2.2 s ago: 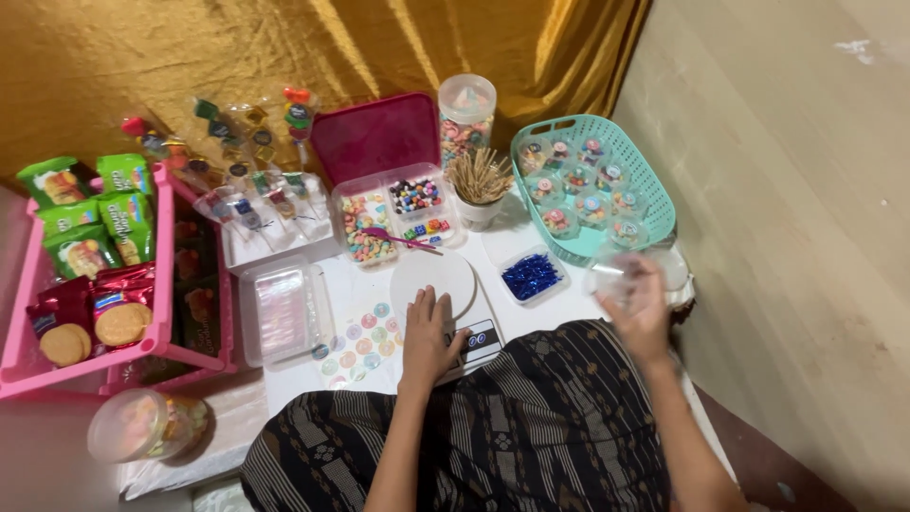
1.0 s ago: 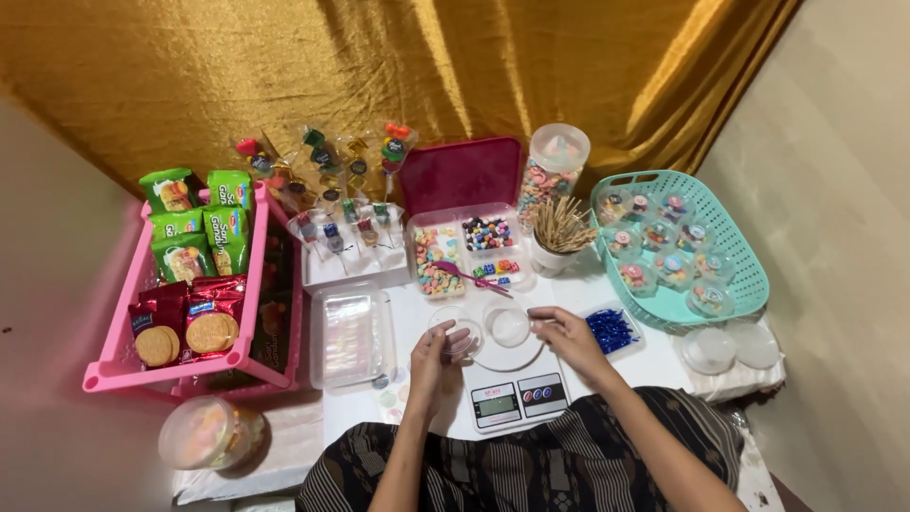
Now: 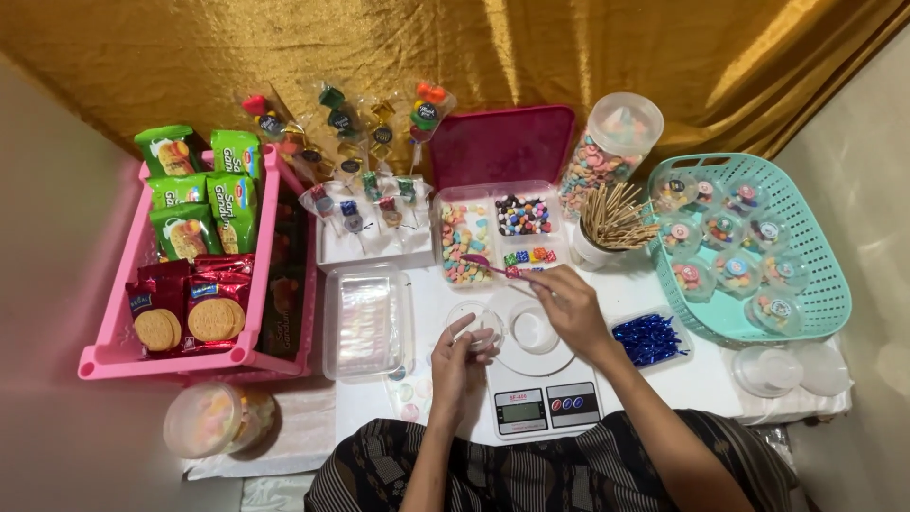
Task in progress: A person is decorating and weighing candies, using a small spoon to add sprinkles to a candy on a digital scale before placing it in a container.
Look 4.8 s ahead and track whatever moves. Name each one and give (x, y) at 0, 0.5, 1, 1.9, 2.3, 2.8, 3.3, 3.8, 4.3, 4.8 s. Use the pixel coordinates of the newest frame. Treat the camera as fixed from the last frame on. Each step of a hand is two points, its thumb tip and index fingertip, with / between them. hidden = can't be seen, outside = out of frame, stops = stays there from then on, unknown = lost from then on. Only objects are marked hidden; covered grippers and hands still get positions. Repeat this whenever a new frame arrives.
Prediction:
small clear plastic cup with hinged lid: (526, 331) (525, 331) (522, 333) (522, 331) (512, 325) (490, 311) (495, 312) stops
purple plastic spoon: (502, 272) (509, 263) (504, 271) (501, 276) (511, 267) (515, 261) (521, 261) (533, 269) (536, 285) (532, 257)
left hand: (469, 334)/(473, 316) (466, 337)/(472, 321) (465, 336)/(471, 321) (467, 336)/(471, 320) (451, 330)/(457, 316) (429, 329)/(434, 312) (435, 331)/(439, 311) stops
right hand: (536, 288)/(523, 273) (536, 274)/(526, 263) (527, 285)/(514, 274) (526, 286)/(517, 274) (545, 273)/(536, 263) (544, 272)/(541, 258) (561, 263)/(550, 254) (587, 254)/(573, 251) (576, 268)/(564, 267) (584, 255)/(569, 245)

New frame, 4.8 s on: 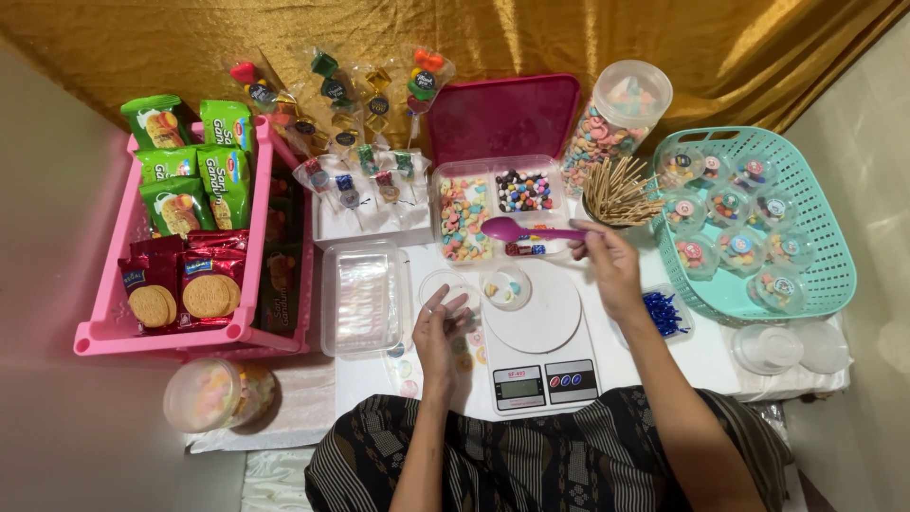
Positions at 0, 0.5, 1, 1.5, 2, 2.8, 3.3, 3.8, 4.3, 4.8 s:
purple plastic spoon: (536, 232) (502, 245) (493, 248) (499, 245) (507, 235) (512, 236) (526, 240) (547, 272) stops
right hand: (589, 230)/(574, 220) (523, 255)/(511, 244) (515, 269)/(503, 260) (515, 257)/(505, 248) (537, 237)/(529, 230) (554, 241)/(544, 232) (576, 239)/(562, 233) (605, 254)/(591, 256) (584, 262)/(582, 257) (580, 267)/(574, 262)

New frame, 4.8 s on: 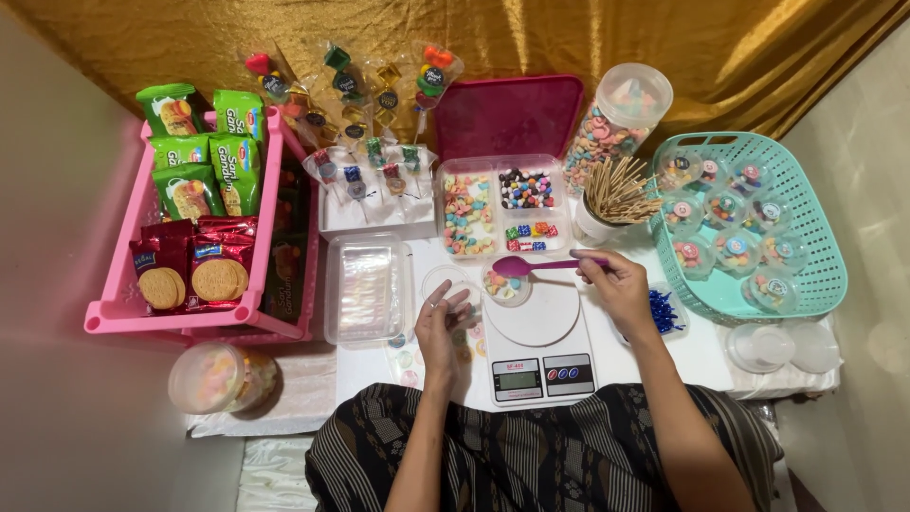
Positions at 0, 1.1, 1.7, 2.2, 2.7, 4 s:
purple plastic spoon: (546, 265) (494, 253) (497, 246) (502, 235) (506, 239) (542, 263)
right hand: (579, 258)/(573, 253) (520, 261)/(508, 252) (516, 260)/(506, 249) (519, 246)/(507, 237) (536, 240)/(525, 233) (576, 257)/(571, 252)

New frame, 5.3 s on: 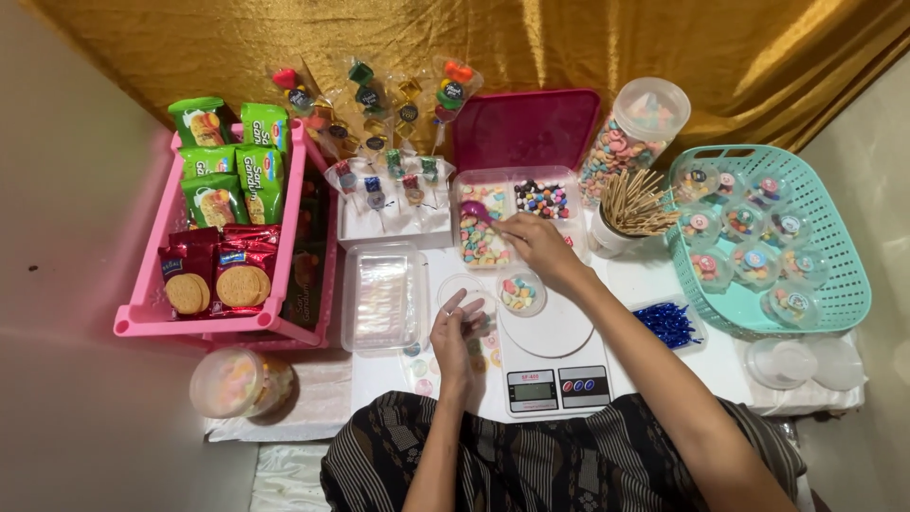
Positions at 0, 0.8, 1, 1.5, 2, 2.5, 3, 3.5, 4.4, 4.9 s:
purple plastic spoon: (492, 223) (519, 240) (519, 237) (528, 238) (548, 247) (558, 273) (563, 281) (570, 287) (571, 279) (568, 279)
right hand: (504, 235)/(494, 229) (530, 242)/(522, 238) (543, 235)/(532, 231) (568, 240)/(556, 234) (599, 253)/(585, 245) (599, 268)/(590, 261) (595, 278)/(591, 269) (598, 282)/(594, 276) (604, 273)/(599, 268) (603, 270)/(593, 270)

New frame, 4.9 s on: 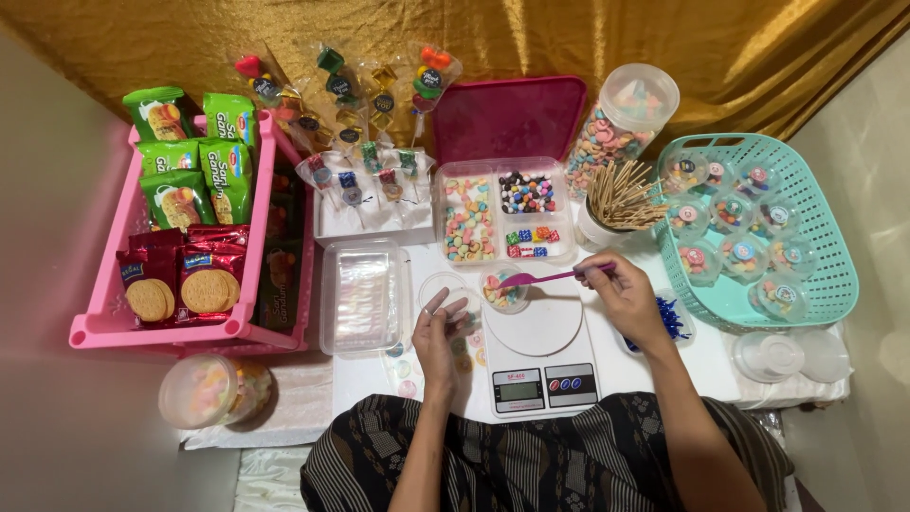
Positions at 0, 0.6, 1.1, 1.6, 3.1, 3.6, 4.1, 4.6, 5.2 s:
purple plastic spoon: (552, 277) (550, 279) (541, 249) (509, 230) (518, 227) (514, 228) (551, 258) (557, 280) (547, 293)
right hand: (587, 268)/(577, 268) (578, 273)/(571, 275) (586, 241)/(573, 233) (531, 236)/(518, 230) (552, 223)/(538, 217) (559, 225)/(542, 219) (608, 251)/(591, 247) (598, 280)/(586, 275) (580, 302)/(568, 297)

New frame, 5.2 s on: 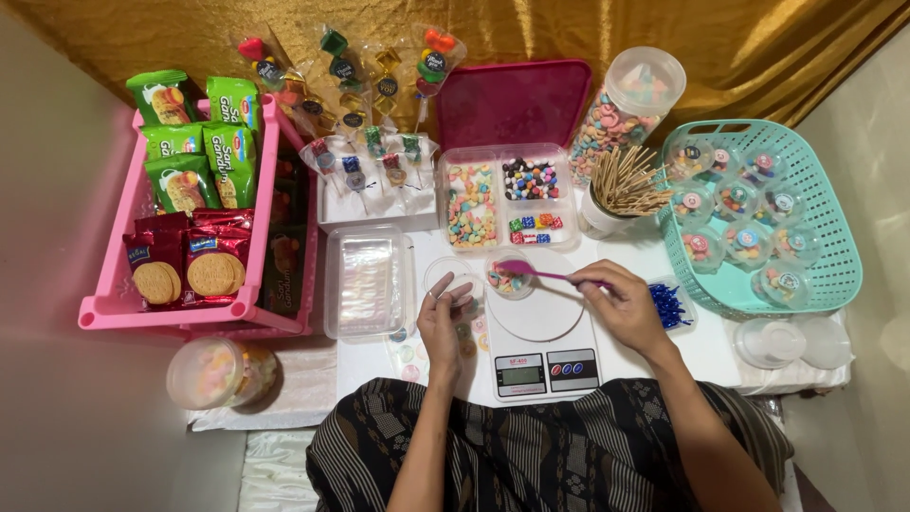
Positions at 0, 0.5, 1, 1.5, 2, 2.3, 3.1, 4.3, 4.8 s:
purple plastic spoon: (549, 276) (543, 282) (548, 277) (556, 252) (510, 212) (496, 208) (509, 209) (549, 269) (506, 244)
right hand: (581, 284)/(570, 279) (576, 288)/(564, 285) (581, 280)/(570, 279) (603, 255)/(585, 247) (531, 214)/(517, 207) (529, 203)/(513, 198) (558, 202)/(541, 199) (597, 264)/(580, 262) (534, 249)/(522, 243)

